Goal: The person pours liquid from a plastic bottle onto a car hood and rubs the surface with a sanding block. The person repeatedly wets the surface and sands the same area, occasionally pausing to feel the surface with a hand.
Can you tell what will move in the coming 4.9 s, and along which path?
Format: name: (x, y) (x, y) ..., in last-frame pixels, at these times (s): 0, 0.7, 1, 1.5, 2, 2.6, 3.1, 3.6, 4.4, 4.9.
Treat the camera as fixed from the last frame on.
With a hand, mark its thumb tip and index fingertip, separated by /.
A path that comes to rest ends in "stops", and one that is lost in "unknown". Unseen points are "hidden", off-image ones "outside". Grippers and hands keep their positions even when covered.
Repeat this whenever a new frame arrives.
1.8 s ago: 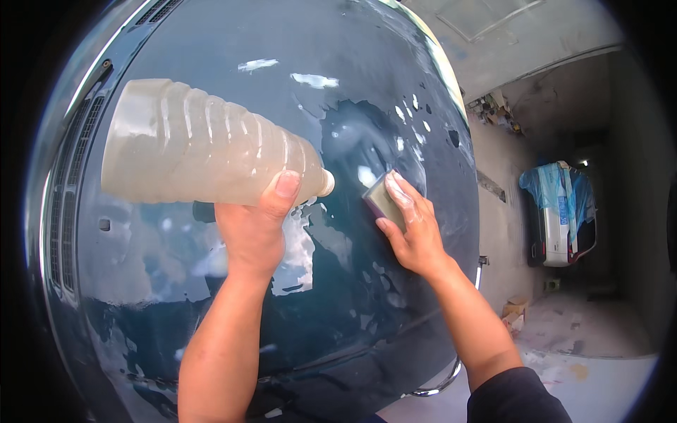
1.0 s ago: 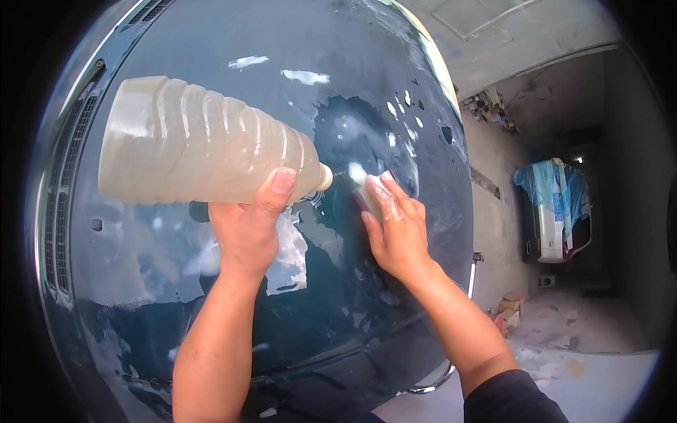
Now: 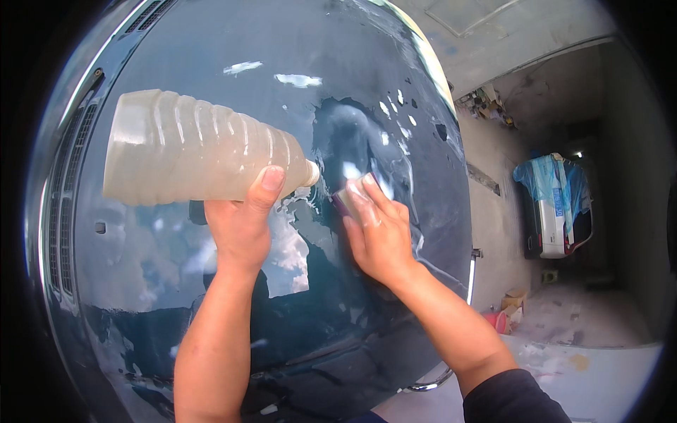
translucent plastic water bottle: (201, 150) (200, 155) (195, 160) (190, 163) (186, 165) (199, 158) (211, 153) (206, 155) (211, 152) (200, 155)
sanding block with purple sandpaper: (358, 202) (355, 129) (359, 111) (348, 116) (334, 162) (360, 148) (367, 137) (361, 146) (357, 154) (371, 207)
left hand: (278, 167)/(259, 142) (278, 162)/(258, 136) (261, 154)/(248, 134) (264, 162)/(245, 138) (256, 163)/(234, 139) (274, 170)/(248, 140) (284, 167)/(260, 139) (282, 171)/(257, 141) (287, 169)/(264, 143) (277, 168)/(257, 143)
right hand: (352, 209)/(351, 179) (346, 147)/(352, 118) (350, 124)/(358, 94) (344, 126)/(352, 98) (327, 169)/(332, 136) (351, 166)/(353, 139) (359, 159)/(360, 132) (358, 171)/(358, 144) (355, 178)/(355, 149) (363, 222)/(356, 198)

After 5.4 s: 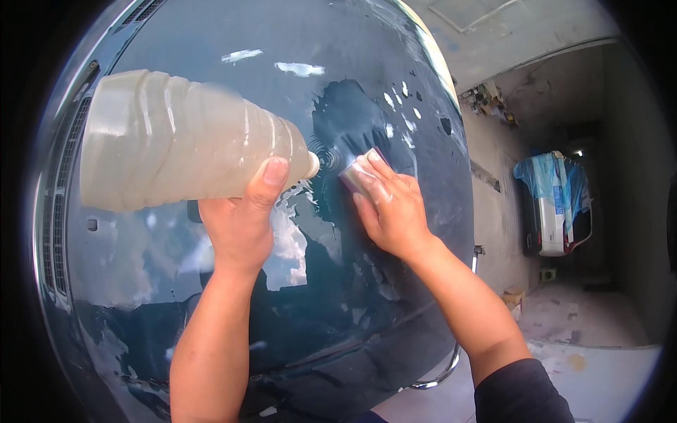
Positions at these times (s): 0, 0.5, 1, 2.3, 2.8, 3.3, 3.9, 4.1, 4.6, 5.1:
translucent plastic water bottle: (188, 146) (193, 141) (195, 142) (208, 139) (189, 144) (192, 144) (182, 151) (194, 143) stops
sanding block with purple sandpaper: (365, 176) (367, 152) (363, 197) (360, 141) (359, 188) (365, 192) (356, 183) (365, 156) (363, 162) (375, 205)
left hand: (277, 158)/(256, 131) (280, 161)/(259, 135) (284, 168)/(263, 140) (289, 169)/(268, 139) (276, 169)/(253, 136) (272, 161)/(250, 131) (266, 162)/(245, 134) (282, 164)/(260, 135) (284, 174)/(263, 141) (278, 168)/(253, 136)
right hand: (360, 198)/(355, 171) (360, 175)/(358, 147) (356, 208)/(352, 179) (352, 165)/(354, 137) (353, 204)/(349, 175) (360, 217)/(347, 196) (355, 206)/(346, 184) (359, 181)/(356, 155) (362, 184)/(361, 157) (366, 216)/(363, 192)

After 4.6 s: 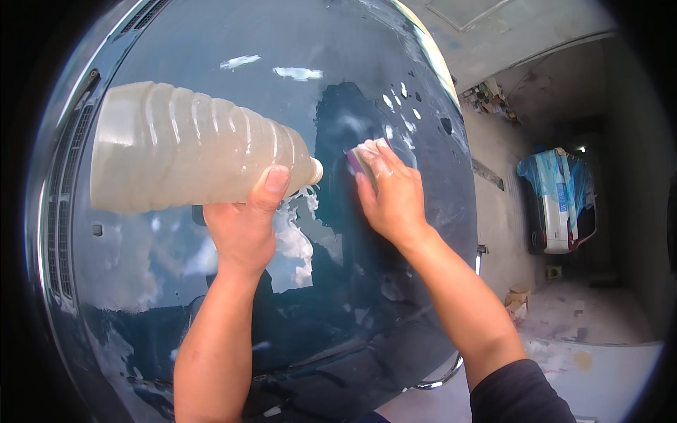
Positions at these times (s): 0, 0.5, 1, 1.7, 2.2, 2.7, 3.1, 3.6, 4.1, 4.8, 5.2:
translucent plastic water bottle: (197, 150) (199, 152) (202, 149) (198, 154) (203, 155) (209, 153) (210, 153) (215, 153) stops
sanding block with purple sandpaper: (367, 164) (379, 206) (377, 183) (386, 207) (386, 201) (388, 181) (388, 190) (381, 155) (388, 143) (388, 154) (392, 168)
right hand: (366, 186)/(365, 159) (371, 217)/(368, 193) (370, 206)/(368, 180) (376, 214)/(376, 192) (377, 207)/(381, 183) (379, 197)/(381, 170) (379, 208)/(380, 182) (376, 177)/(377, 152) (383, 156)/(387, 132) (382, 169)/(387, 142) (385, 180)/(389, 156)

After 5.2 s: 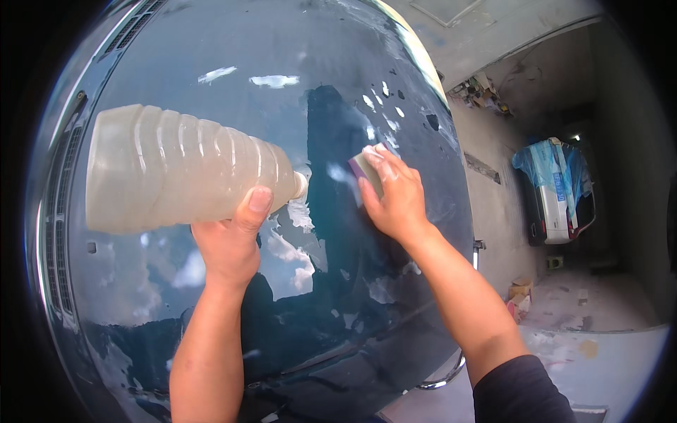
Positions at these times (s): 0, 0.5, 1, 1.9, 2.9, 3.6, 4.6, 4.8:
sanding block with purple sandpaper: (371, 169) (366, 132) (361, 137) (348, 175) (353, 155) (345, 170) (351, 154) (344, 158)
left hand: (264, 192)/(243, 162) (269, 189)/(249, 160) (266, 190)/(245, 161) (254, 196)/(240, 164) (251, 193)/(242, 162) (254, 200)/(244, 170) (252, 192)/(239, 161) (249, 197)/(236, 163)
right hand: (365, 182)/(366, 157) (357, 148)/(362, 122) (355, 155)/(359, 130) (346, 184)/(349, 160) (350, 171)/(355, 149) (342, 182)/(347, 161) (343, 172)/(348, 147) (340, 178)/(342, 155)

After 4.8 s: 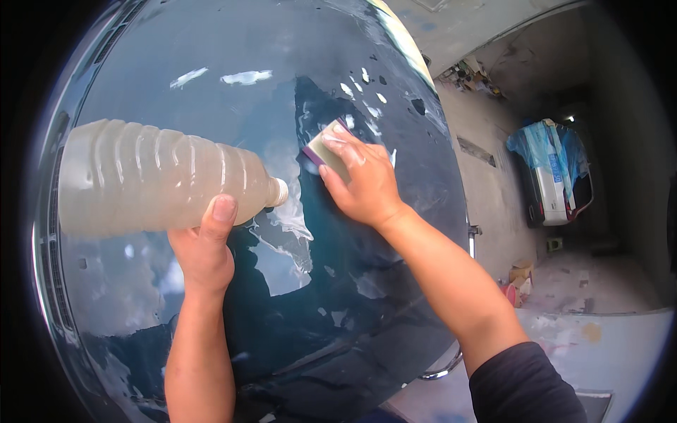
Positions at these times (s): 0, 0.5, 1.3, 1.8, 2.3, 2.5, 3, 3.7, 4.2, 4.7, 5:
translucent plastic water bottle: (164, 180) (154, 186) (165, 177) (156, 184) (161, 181) (173, 173) (167, 179) (179, 171) (178, 171) (170, 178) (168, 175)
sanding block with purple sandpaper: (330, 149) (340, 164) (322, 119) (314, 167) (324, 167) (358, 113) (347, 147) (374, 118) (363, 115) (339, 134) (331, 129)
left hand: (225, 198)/(214, 163) (204, 196)/(192, 155) (234, 197)/(221, 163) (228, 201)/(211, 167) (224, 196)/(213, 166) (243, 192)/(232, 163) (237, 198)/(223, 167) (244, 195)/(229, 159) (243, 192)/(230, 158) (234, 196)/(223, 161) (228, 185)/(214, 152)
right hand: (326, 170)/(327, 146) (335, 186)/(336, 163) (313, 134)/(318, 112) (307, 183)/(309, 161) (315, 188)/(318, 166) (347, 126)/(356, 108) (339, 164)/(344, 141) (369, 125)/(376, 108) (358, 128)/(363, 109) (334, 152)/(336, 130) (325, 144)/(330, 122)

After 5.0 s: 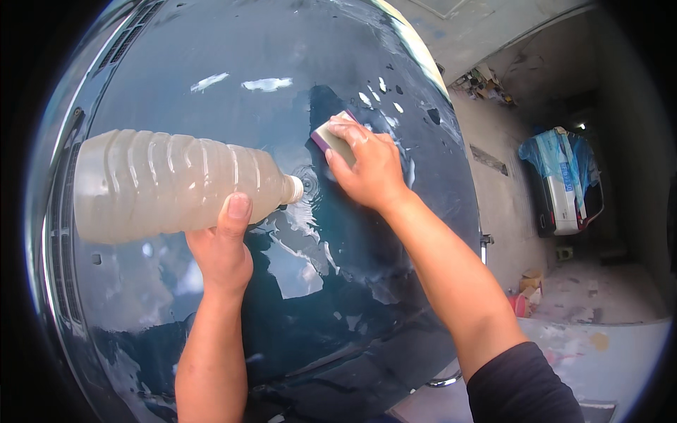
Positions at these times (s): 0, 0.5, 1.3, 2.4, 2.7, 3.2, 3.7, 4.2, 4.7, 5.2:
translucent plastic water bottle: (180, 184) (171, 189) (175, 186) (282, 279) (340, 291) (464, 227) (453, 221) (450, 221) (442, 223) (437, 222)
sanding block with purple sandpaper: (336, 137) (309, 141) (365, 161) (338, 336) stops
left hand: (239, 194)/(224, 161) (230, 191)/(208, 160) (243, 201)/(225, 168) (315, 254)/(268, 176) (318, 242)/(331, 202) (339, 194)/(304, 140) (365, 258)/(368, 204) (358, 215)/(344, 157) (303, 243)/(277, 178) (253, 295)/(213, 241)
right hand: (331, 153)/(335, 132) (303, 161)/(302, 141) (359, 175)/(362, 156) (331, 311)/(390, 228) (330, 310)/(412, 256) (473, 239)/(469, 214) (468, 231)/(458, 210) (465, 233)/(456, 209) (457, 234)/(449, 211) (458, 236)/(451, 211)

